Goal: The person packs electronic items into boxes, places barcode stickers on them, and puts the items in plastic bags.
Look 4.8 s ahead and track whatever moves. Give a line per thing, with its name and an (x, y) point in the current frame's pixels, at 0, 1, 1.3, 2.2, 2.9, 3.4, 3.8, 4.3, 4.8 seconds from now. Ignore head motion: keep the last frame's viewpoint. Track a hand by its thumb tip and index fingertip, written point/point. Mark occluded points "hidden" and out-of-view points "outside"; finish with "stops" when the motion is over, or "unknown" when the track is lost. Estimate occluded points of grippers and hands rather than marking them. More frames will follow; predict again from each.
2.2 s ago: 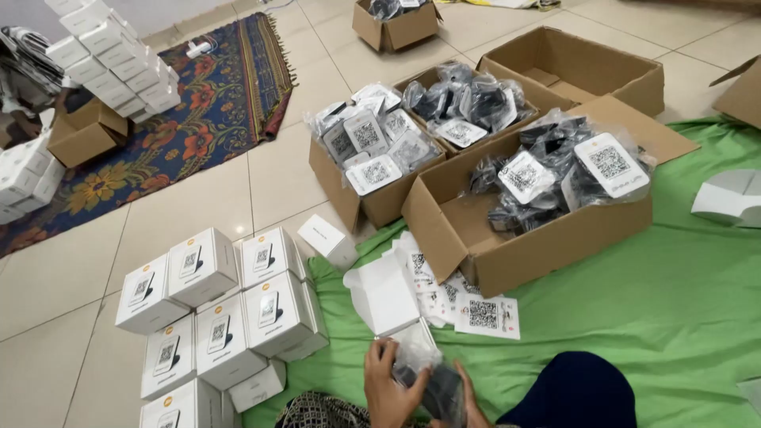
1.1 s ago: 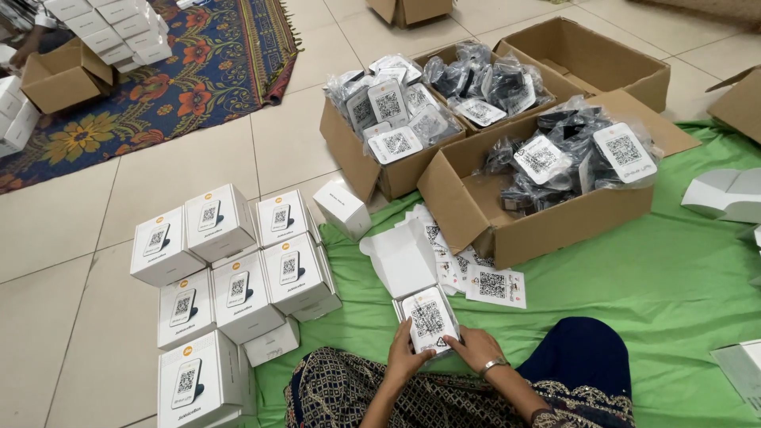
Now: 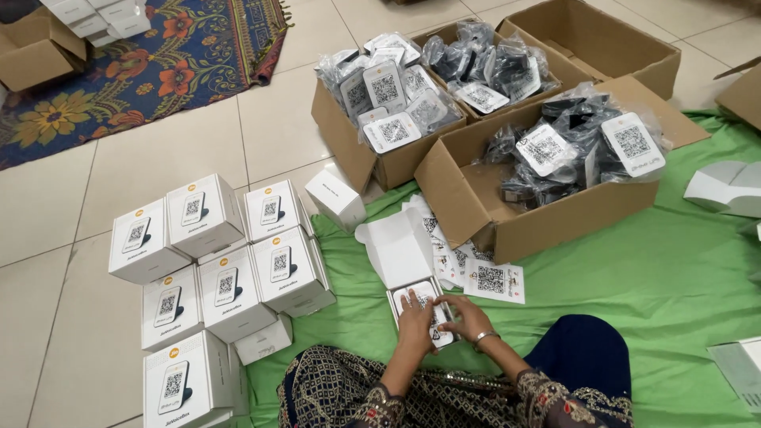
white product box: (414, 297) (414, 297) (414, 297) (407, 308) (416, 307) (415, 306) (416, 322) (420, 324) (424, 344)
QR code sticker card: (493, 281) (488, 330) (484, 334) (413, 317) (420, 317) (413, 316) (420, 337) hidden hidden
left hand: (437, 355)/(431, 296) (447, 335)/(427, 305) (432, 346)/(421, 297) (399, 338)/(396, 323) (358, 257)/(388, 254) (347, 277)/(378, 265) (358, 285)/(379, 277) (389, 303)/(389, 290) (397, 342)/(394, 336)
right hand: (440, 329)/(436, 302) (463, 351)/(478, 296) (476, 320)/(488, 304) (414, 327)/(420, 286) (404, 327)/(403, 299) (415, 321)/(412, 301) (451, 321)/(449, 311) (473, 302)/(462, 300) (428, 331)/(444, 312)

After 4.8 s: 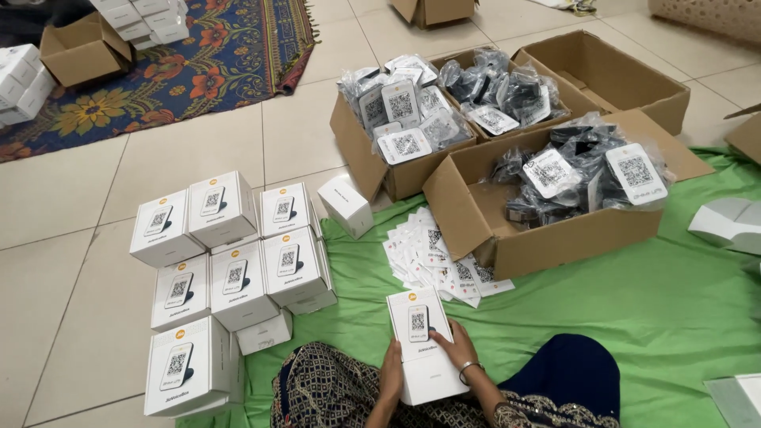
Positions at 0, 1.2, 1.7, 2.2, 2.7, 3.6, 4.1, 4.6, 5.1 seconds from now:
white product box: (424, 345) (412, 320) (413, 329) (356, 241) (257, 189) (267, 194) stops
white product box: (346, 204) (346, 204) (346, 204) (346, 204) (346, 204) (410, 284) (431, 317) (432, 352) (435, 316)
left hand: (398, 342)/(396, 337) (397, 321)/(383, 294) (398, 341)/(383, 306) (345, 274)/(332, 241) (248, 223)/(241, 202) (315, 232)/(294, 216) (389, 312)/(404, 324) (379, 326)/(390, 330) (386, 318)/(393, 308)
right hand: (430, 333)/(446, 317) (429, 283)/(446, 260) (417, 320)/(442, 284) (362, 277)/(378, 240) (274, 219)/(277, 194) (423, 289)/(442, 277) (432, 345)/(457, 295) (464, 337)/(469, 308) (444, 305)/(435, 300)

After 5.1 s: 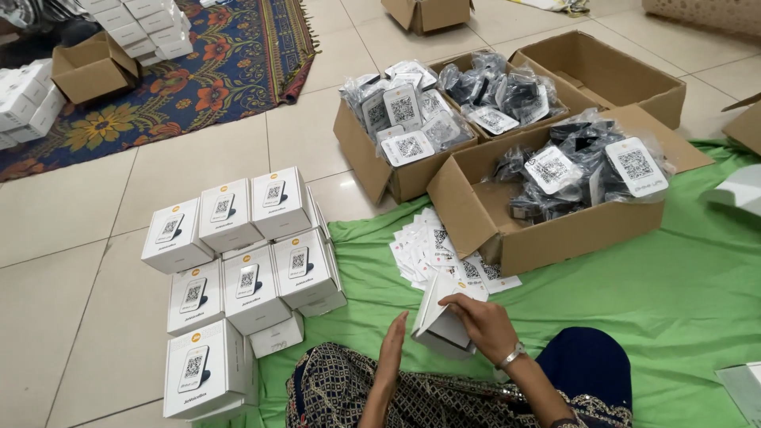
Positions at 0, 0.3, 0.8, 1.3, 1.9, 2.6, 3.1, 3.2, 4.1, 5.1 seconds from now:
white product box: (446, 319) (446, 326) (446, 324) (439, 308) (439, 306) (439, 302) (436, 298) (435, 298) (441, 302) (436, 298)
white cardboard box insert: hidden hidden hidden (439, 328) (441, 323) (446, 320) (448, 317) (447, 319) (450, 315) (447, 311)
left hand: (397, 321)/(404, 312) (445, 341)/(432, 308) (417, 327)/(419, 324) (388, 253)/(383, 243) (428, 339)/(411, 305) (423, 335)/(417, 299) (428, 339)/(413, 298) (429, 340)/(412, 297) (428, 336)/(421, 293) (435, 329)/(442, 293)
right hand: (455, 307)/(446, 302) (441, 315)/(434, 307) (450, 350)/(441, 325) (443, 358)/(436, 352) (443, 357)/(437, 346) (439, 359)/(434, 348) (443, 369)/(440, 347) (442, 367)/(438, 349) (448, 373)/(438, 340) (444, 371)/(441, 352)

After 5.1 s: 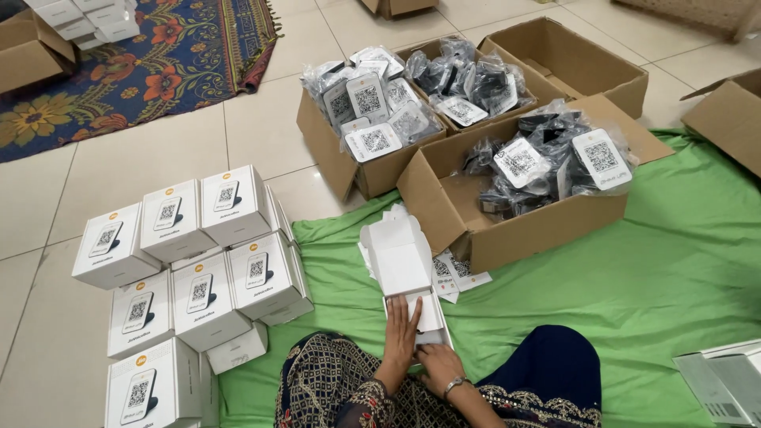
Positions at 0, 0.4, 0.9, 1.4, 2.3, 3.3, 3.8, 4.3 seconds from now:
left hand: (412, 333)/(418, 296) (407, 341)/(408, 292) (407, 339)/(436, 292) (413, 320)/(429, 289) (411, 323)/(428, 289) (411, 322)/(434, 292) (467, 274)/(467, 251) (505, 258)/(509, 237)
right hand: (423, 376)/(419, 357) (409, 371)/(419, 357) (405, 369)/(428, 325) (426, 349)/(437, 314) (446, 325)/(441, 306) (448, 322)/(439, 297) (509, 218)/(513, 202) (545, 185)/(535, 170)

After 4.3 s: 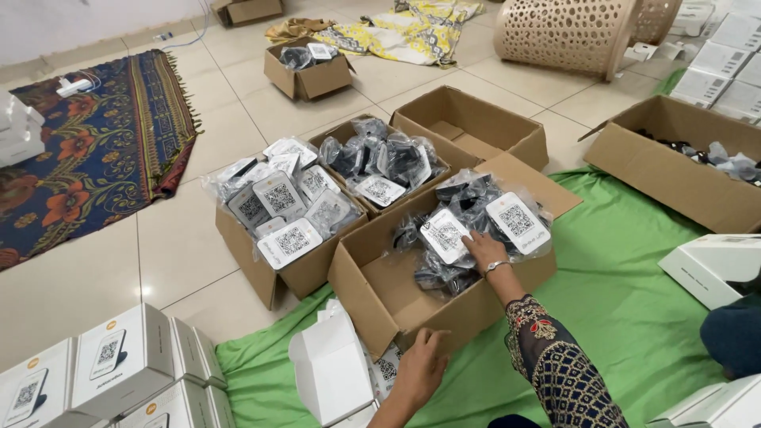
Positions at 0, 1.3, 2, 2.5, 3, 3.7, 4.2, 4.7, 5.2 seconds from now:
bagged QR payment device: (478, 244) outside outside outside outside outside outside outside outside
left hand: (446, 359)/(445, 333) outside outside (345, 414)/(358, 412) outside outside/(338, 421) outside outside outside/(337, 426)
right hand: (478, 252)/(465, 239) outside outside outside/(378, 404) (382, 407)/(385, 395) outside outside outside outside

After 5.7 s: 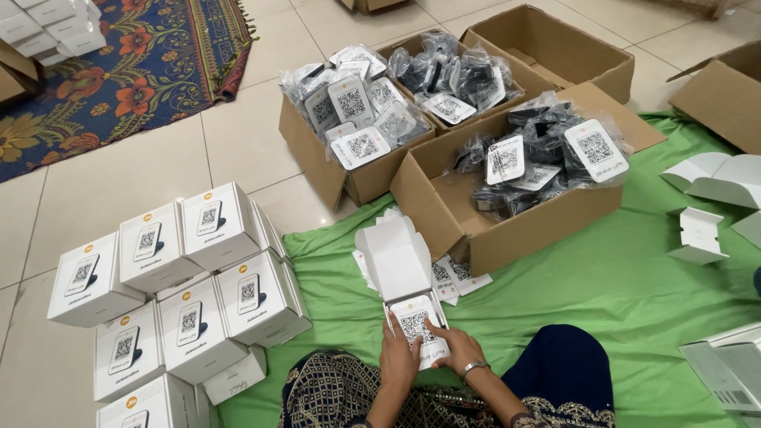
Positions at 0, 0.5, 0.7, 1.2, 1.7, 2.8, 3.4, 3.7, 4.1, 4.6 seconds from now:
white product box: (410, 303) (410, 303) (410, 303) (410, 303) (410, 303) (409, 311) (407, 315) (411, 325) (412, 329) (416, 340)
QR code sticker card: (464, 275) (464, 275) (461, 272) (459, 288) (465, 322) (417, 336) (411, 350) (411, 350) (411, 350) hidden
left hand: (415, 335)/(389, 313) (449, 332)/(442, 302) (448, 332)/(439, 303) (447, 334)/(439, 305) (429, 347)/(427, 325) (353, 275)/(378, 271) (345, 292)/(373, 279) (353, 296)/(374, 287) (371, 295)/(383, 291) (389, 326)/(365, 315)
right hand: (435, 370)/(425, 321) (444, 307)/(442, 303) (448, 281)/(447, 262) (454, 308)/(450, 296) (484, 326)/(493, 306) (402, 360)/(394, 320) (440, 333)/(444, 318) (455, 316)/(449, 304) (448, 320)/(444, 308) (448, 304)/(449, 294)

